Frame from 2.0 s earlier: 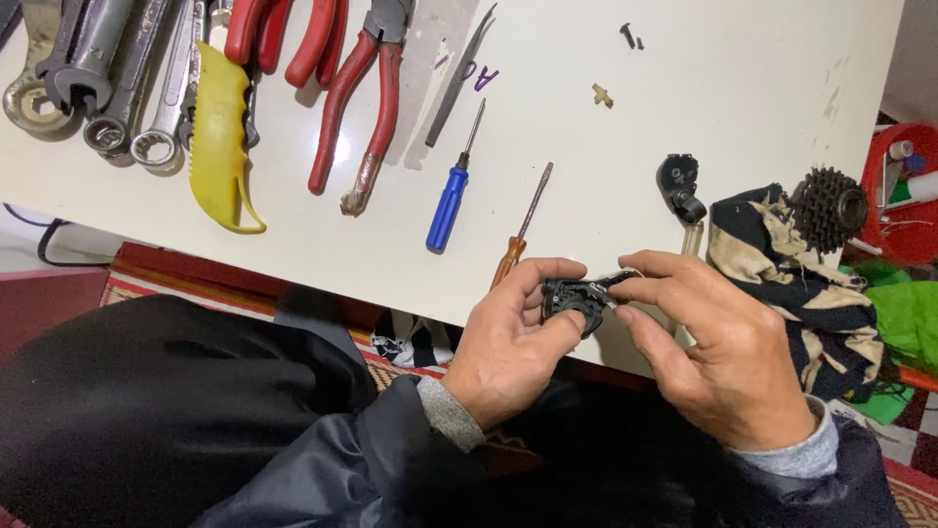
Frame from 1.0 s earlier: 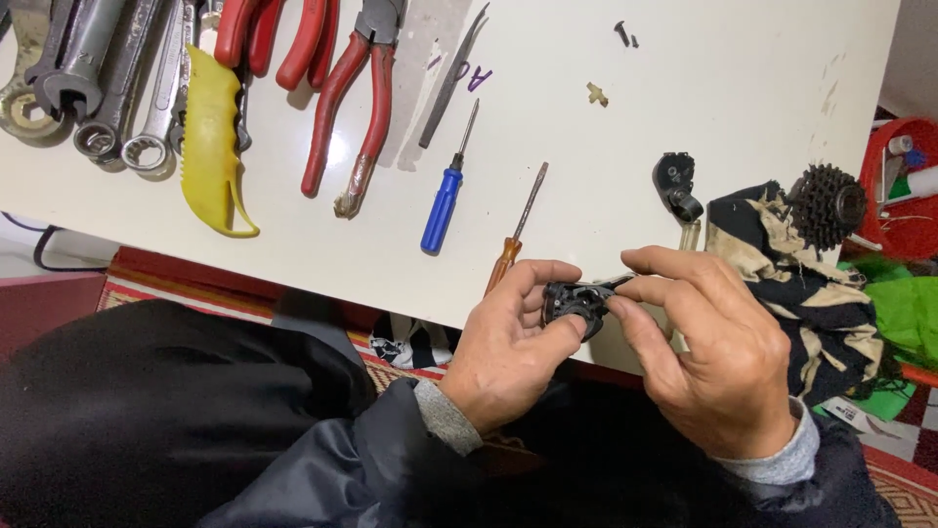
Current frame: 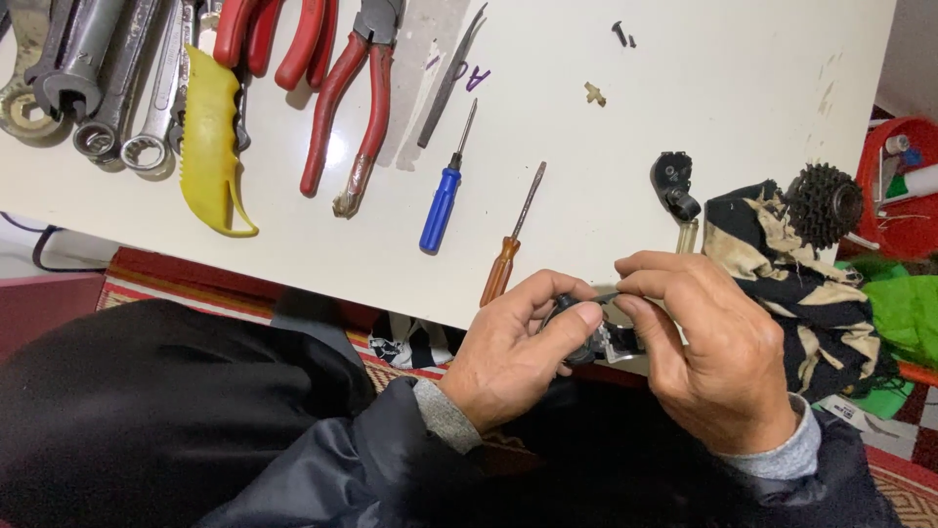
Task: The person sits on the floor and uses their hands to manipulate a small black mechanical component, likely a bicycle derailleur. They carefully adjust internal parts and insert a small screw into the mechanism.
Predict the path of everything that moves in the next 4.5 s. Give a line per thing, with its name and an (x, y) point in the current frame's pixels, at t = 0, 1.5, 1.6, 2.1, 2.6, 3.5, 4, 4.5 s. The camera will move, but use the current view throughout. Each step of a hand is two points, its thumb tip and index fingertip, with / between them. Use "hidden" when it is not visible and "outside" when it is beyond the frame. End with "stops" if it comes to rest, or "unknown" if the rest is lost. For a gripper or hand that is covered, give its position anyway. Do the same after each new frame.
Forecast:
black bicycle shifter mechanism: (582, 337) (572, 316) (572, 317) (571, 313) (574, 314) (569, 308) (567, 304) (573, 311)
left hand: (592, 311)/(597, 307) (591, 332)/(586, 285) (589, 334)/(582, 292) (591, 334)/(599, 291) (591, 332)/(588, 286) (585, 323)/(595, 279) (577, 317)/(590, 277) (573, 297)/(586, 278)
right hand: (628, 290)/(624, 290) (609, 312)/(612, 320) (607, 315)/(607, 318) (600, 310)/(595, 312) (606, 322)/(598, 300) (601, 320)/(591, 301) (598, 316)/(590, 295) (612, 328)/(601, 288)

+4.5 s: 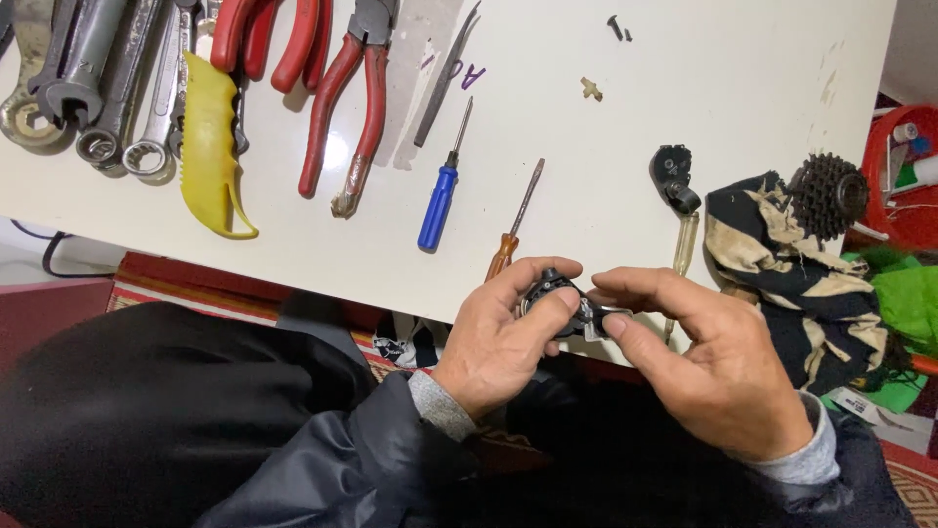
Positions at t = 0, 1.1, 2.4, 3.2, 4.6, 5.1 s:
left hand: (571, 292)/(585, 274) (567, 290)/(575, 271) (584, 329)/(592, 271) (586, 331)/(591, 275) (582, 311)/(600, 278) (586, 315)/(603, 272)
right hand: (611, 323)/(599, 283) (588, 341)/(594, 292) (604, 311)/(601, 314) (611, 309)/(609, 312) (643, 313)/(626, 291) (647, 310)/(623, 297)

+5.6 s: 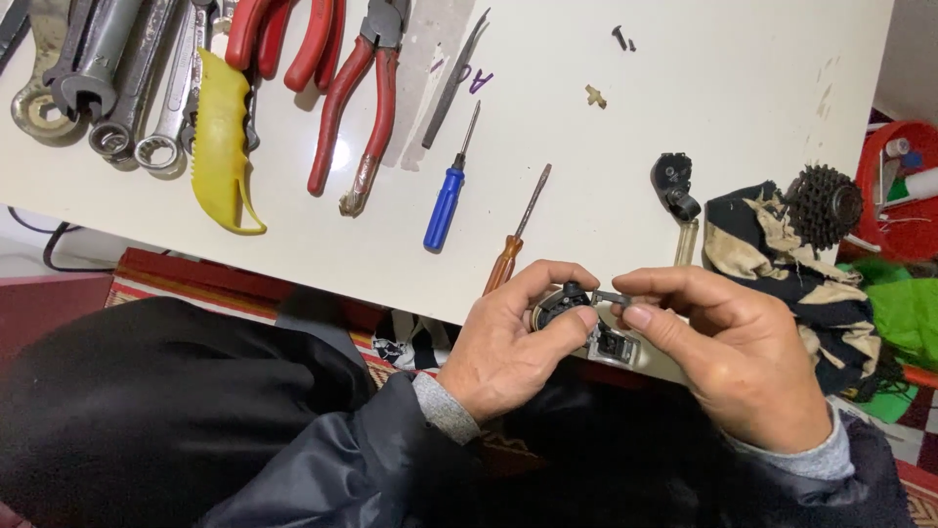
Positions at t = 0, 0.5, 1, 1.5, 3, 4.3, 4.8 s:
left hand: (591, 312)/(597, 290) (592, 318)/(593, 291) (588, 300)/(587, 288) (586, 301)/(588, 295) (584, 326)/(605, 286) (570, 305)/(584, 274) (571, 307)/(587, 272)
right hand: (628, 315)/(618, 286) (627, 299)/(617, 284) (619, 303)/(613, 294) (615, 318)/(612, 300) (591, 352)/(605, 300) (617, 324)/(597, 279) (606, 322)/(594, 282)

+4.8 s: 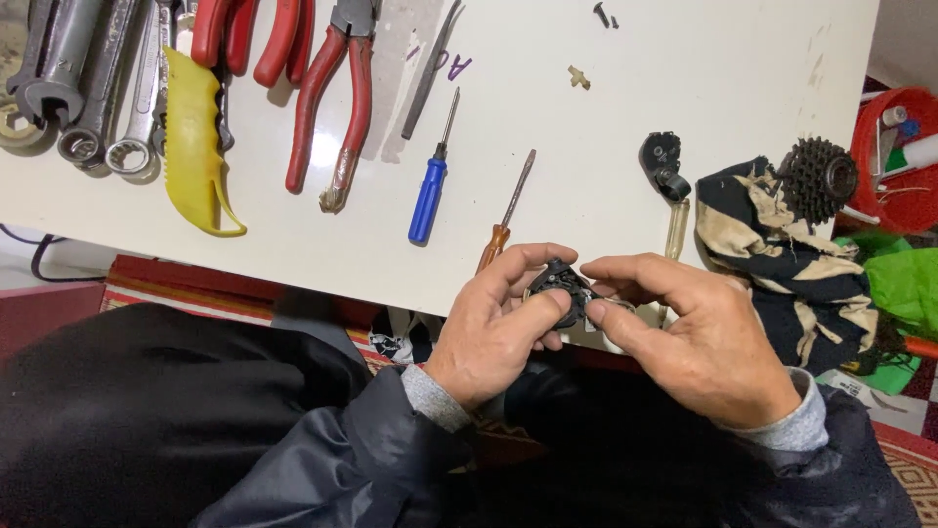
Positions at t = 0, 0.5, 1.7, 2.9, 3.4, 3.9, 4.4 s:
left hand: (560, 294)/(576, 258) (564, 296)/(578, 258) (564, 300)/(574, 272) (572, 316)/(573, 280) (576, 317)/(582, 280) stops
right hand: (596, 308)/(583, 268) (595, 307)/(587, 271) (588, 312)/(578, 267) (587, 292)/(578, 294) (587, 291)/(581, 279) (587, 303)/(591, 299) (589, 304)/(582, 293)

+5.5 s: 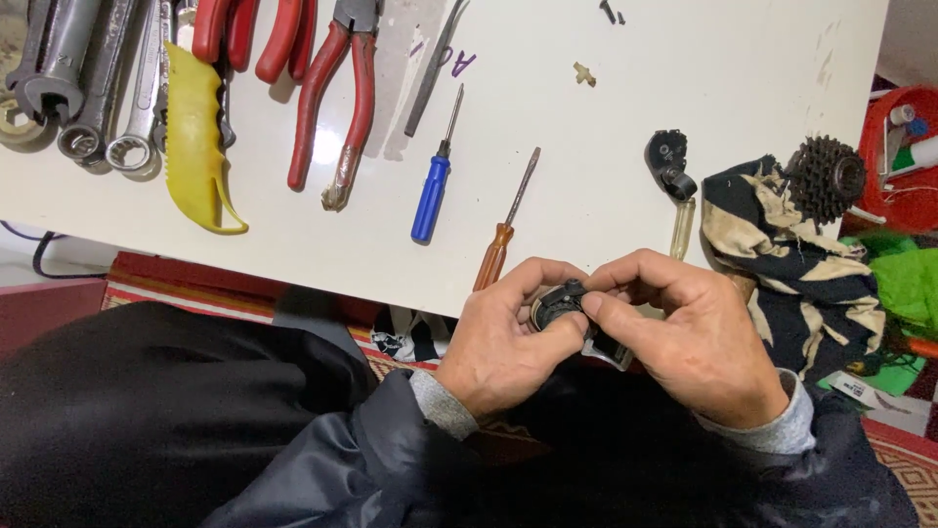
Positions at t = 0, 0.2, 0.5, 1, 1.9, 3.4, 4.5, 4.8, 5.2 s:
black bicycle shifter mechanism: (569, 308) (570, 307) (571, 301) (570, 301) (573, 305) (573, 307) (582, 307) (588, 323) (559, 240)
left hand: (582, 317)/(588, 289) (580, 319)/(588, 284) (574, 311)/(585, 281) (575, 307)/(588, 278) (560, 281)/(576, 270) (567, 283)/(573, 273) (563, 279)/(569, 270) (570, 290)/(576, 283) (536, 196)/(540, 194)
right hand: (589, 300)/(586, 299) (594, 303)/(585, 294) (593, 309)/(583, 289) (596, 304)/(584, 285) (598, 300)/(591, 279) (589, 313)/(583, 284) (628, 291)/(611, 261) (670, 247)/(652, 236) (705, 207)/(695, 192)

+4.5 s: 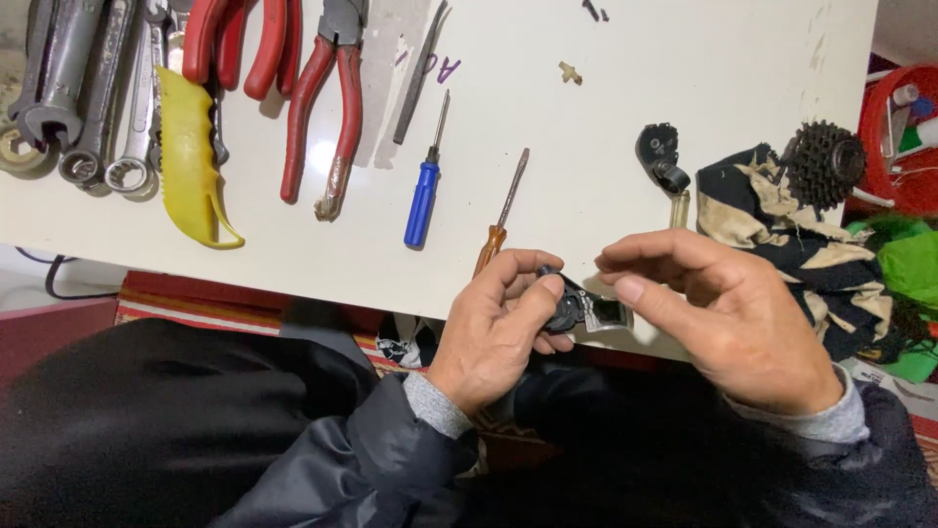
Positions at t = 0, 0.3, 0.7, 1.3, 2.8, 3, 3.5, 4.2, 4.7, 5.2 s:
black bicycle shifter mechanism: (576, 307) (582, 322) (546, 241) (483, 108) (534, 137) (542, 151) (534, 163) (537, 166) (548, 189) (570, 204)
small cream plastic piece: (570, 73) (570, 73) (570, 73) (570, 73) (571, 77) (574, 78) (579, 82) (618, 96) (659, 111) (685, 167)
left hand: (555, 280)/(562, 269) (562, 290)/(570, 282) (519, 199)/(525, 196) (445, 45)/(455, 64) (503, 86)/(509, 94) (514, 108)/(520, 113) (499, 112)/(514, 119) (492, 138)/(521, 128) (502, 154)/(532, 139) (525, 187)/(549, 162)
right hand: (619, 288)/(602, 259) (660, 242)/(643, 232) (694, 201)/(685, 186) (727, 170)/(714, 167) (579, 87)/(577, 86) (583, 88)/(576, 94) (574, 90)/(581, 78) (615, 99)/(591, 72) (647, 133)/(667, 111) (688, 178)/(689, 140)

